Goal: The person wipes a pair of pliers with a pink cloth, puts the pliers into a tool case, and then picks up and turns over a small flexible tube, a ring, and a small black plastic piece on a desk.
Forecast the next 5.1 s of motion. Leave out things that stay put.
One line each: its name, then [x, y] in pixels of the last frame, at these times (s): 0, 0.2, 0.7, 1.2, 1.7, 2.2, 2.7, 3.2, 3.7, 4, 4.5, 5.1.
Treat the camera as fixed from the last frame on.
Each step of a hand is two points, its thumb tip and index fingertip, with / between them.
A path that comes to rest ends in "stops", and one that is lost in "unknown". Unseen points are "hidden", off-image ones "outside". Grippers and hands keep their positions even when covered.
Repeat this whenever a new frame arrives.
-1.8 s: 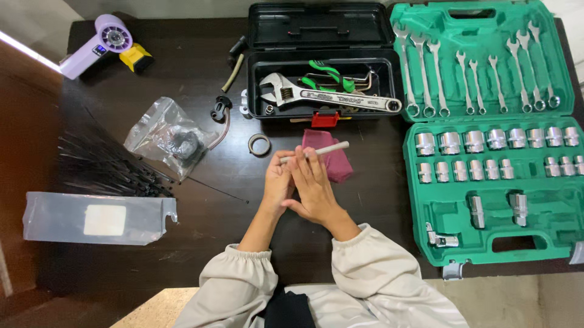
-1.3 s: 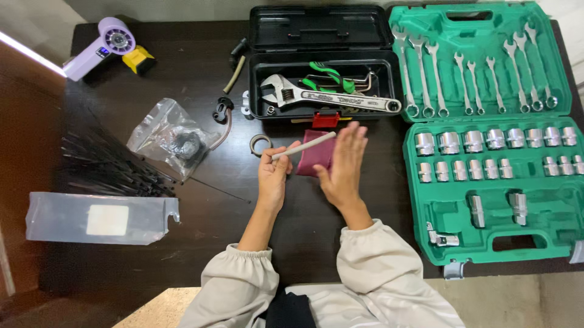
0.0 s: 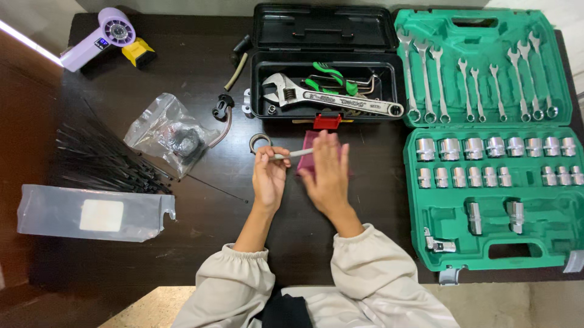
short grey flexible tube: [299, 153] [297, 155] [314, 155] [307, 173] [308, 127] [299, 115] [292, 117] hidden hidden hidden hidden hidden
black tape roll ring: [260, 143] [260, 143] [260, 143] [260, 143] [260, 143] [260, 143] [260, 143] [265, 146] [298, 150] [310, 145] [303, 145] [300, 145]
left hand: [264, 154]/[271, 154] [261, 154]/[268, 154] [280, 157]/[290, 157] [277, 157]/[287, 152] [279, 129]/[277, 120] [277, 112]/[275, 108] [259, 115]/[262, 111] [251, 144]/[249, 134] [292, 154]/[291, 138] [304, 160]/[297, 135] [297, 152]/[291, 137] [290, 148]/[287, 141]
right hand: [301, 170]/[317, 140] [327, 158]/[327, 142] [344, 152]/[337, 143] [339, 157]/[324, 165] [333, 135]/[331, 127] [320, 105]/[317, 107] [320, 105]/[319, 101] [266, 162]/[266, 147] [298, 165]/[304, 151] [314, 158]/[324, 138] [313, 154]/[314, 143] [305, 156]/[306, 150]

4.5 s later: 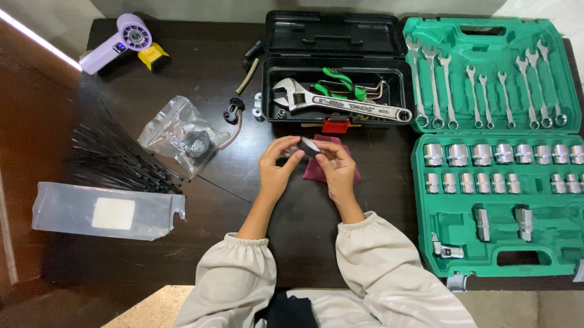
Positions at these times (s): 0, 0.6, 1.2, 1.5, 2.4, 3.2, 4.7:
black tape roll ring: [308, 147] [305, 146] [303, 153] [302, 151] [308, 150] [304, 163] [316, 156]
left hand: [302, 153]/[297, 139] [296, 150]/[293, 142] [287, 144]/[288, 144] [286, 144]/[288, 142] [314, 162]/[296, 143] [313, 175]/[303, 150] [308, 163]/[305, 152]
right hand: [318, 156]/[319, 145] [310, 158]/[311, 152] [305, 168]/[306, 163] [304, 164]/[305, 163] [317, 151]/[311, 156] [317, 158]/[310, 149] [335, 143]/[314, 142]

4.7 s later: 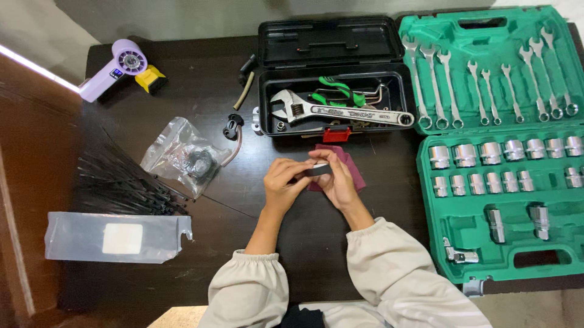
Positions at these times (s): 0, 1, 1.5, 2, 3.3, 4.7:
black tape roll ring: [317, 169] [302, 165] [302, 163] [312, 161] [316, 168] [308, 160]
left hand: [310, 176]/[305, 165] [298, 172]/[294, 161] [293, 168]/[293, 160] [311, 175]/[306, 160] [311, 176]/[305, 157] [319, 175]/[297, 142]
right hand: [335, 154]/[315, 154] [306, 176]/[309, 143] [310, 171]/[299, 155] [321, 168]/[315, 148] [326, 186]/[331, 141] [311, 171]/[322, 141]

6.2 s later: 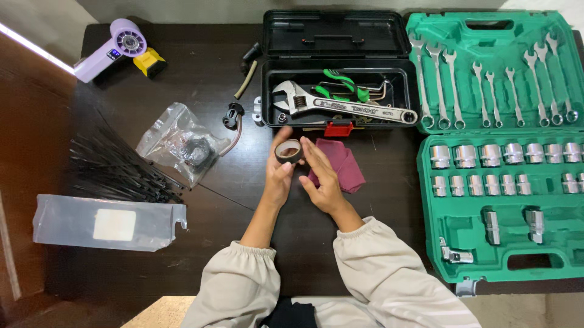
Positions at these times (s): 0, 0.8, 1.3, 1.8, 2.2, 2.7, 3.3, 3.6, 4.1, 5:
black tape roll ring: [289, 151] [297, 150] [296, 147] [294, 147] [304, 156] [401, 73] [394, 76] [387, 80] [388, 85] [388, 93]
left hand: [287, 163]/[290, 134] [282, 152]/[295, 137] [286, 153]/[293, 136] [278, 148]/[290, 130] [288, 150]/[294, 140] [336, 162]/[344, 152] [385, 99]/[386, 78] [382, 101]/[379, 86] [380, 97]/[388, 82] [244, 145]/[237, 131]
right hand: [298, 176]/[304, 144] [301, 175]/[314, 143] [302, 177]/[314, 142] [303, 173]/[310, 145] [302, 173]/[304, 163] [395, 89]/[398, 84] [393, 91]/[393, 86] [387, 91]/[388, 89] [386, 90]/[387, 88] [231, 111]/[226, 102]

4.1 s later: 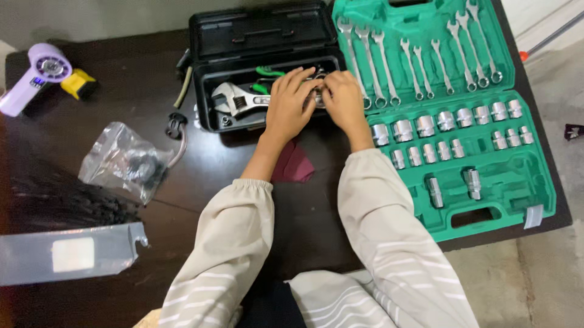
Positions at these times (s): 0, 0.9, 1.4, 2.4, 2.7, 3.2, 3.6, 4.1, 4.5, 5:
silver two-hole metal clamp: hidden hidden hidden [227, 146] [242, 175] [248, 180] [263, 171] [270, 173] [251, 164] [244, 168]
black plastic piece with clear hose: [175, 127] [175, 127] [175, 127] [208, 187] [214, 193] [228, 210] stops
short yellowish tube: [183, 88] [183, 88] hidden hidden [222, 210] hidden hidden hidden hidden hidden
black elbow connector cap: [182, 62] [182, 62] [184, 84] [186, 139] [182, 176] [180, 179] stops
left hand: [314, 97]/[318, 82] [191, 162]/[180, 150] [175, 160]/[155, 145] [165, 169]/[165, 157] [185, 170]/[187, 158] [224, 181]/[228, 162] [250, 182]/[245, 163] [268, 184]/[259, 164] [252, 174]/[241, 162] [244, 174]/[232, 164]
right hand: [323, 88]/[324, 86] [169, 132]/[162, 123] [170, 90]/[171, 59] [207, 160]/[194, 144] [227, 200]/[206, 186] [251, 194]/[249, 174] [275, 174]/[272, 161] [284, 165]/[280, 156] [269, 183]/[271, 152] [253, 183]/[253, 155]

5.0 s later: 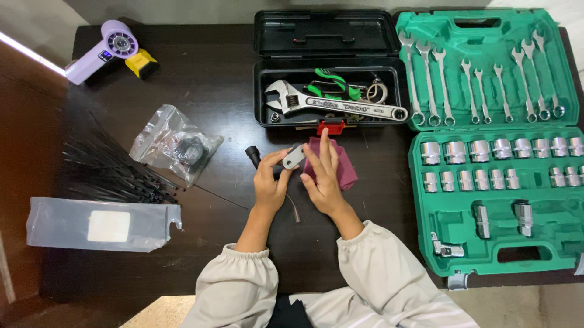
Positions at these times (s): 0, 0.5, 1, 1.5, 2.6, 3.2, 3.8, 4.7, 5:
silver two-hole metal clamp: [294, 158] [299, 160] [296, 160] [293, 159] [293, 156] [294, 153] [283, 149] [295, 157] [296, 152]
left hand: [291, 165]/[283, 153] [294, 168]/[288, 155] [292, 167]/[284, 154] [292, 165]/[285, 152] [290, 163]/[286, 149] [285, 165]/[283, 149] [283, 158]/[273, 139] [298, 172]/[292, 143] [295, 170]/[289, 144]
right hand: [301, 174]/[305, 146] [309, 169]/[323, 139] [303, 175]/[317, 140] [293, 185]/[303, 149] [287, 192]/[295, 156] [281, 197]/[286, 160] [294, 183]/[295, 153] [304, 165]/[297, 148] [307, 175]/[297, 159]

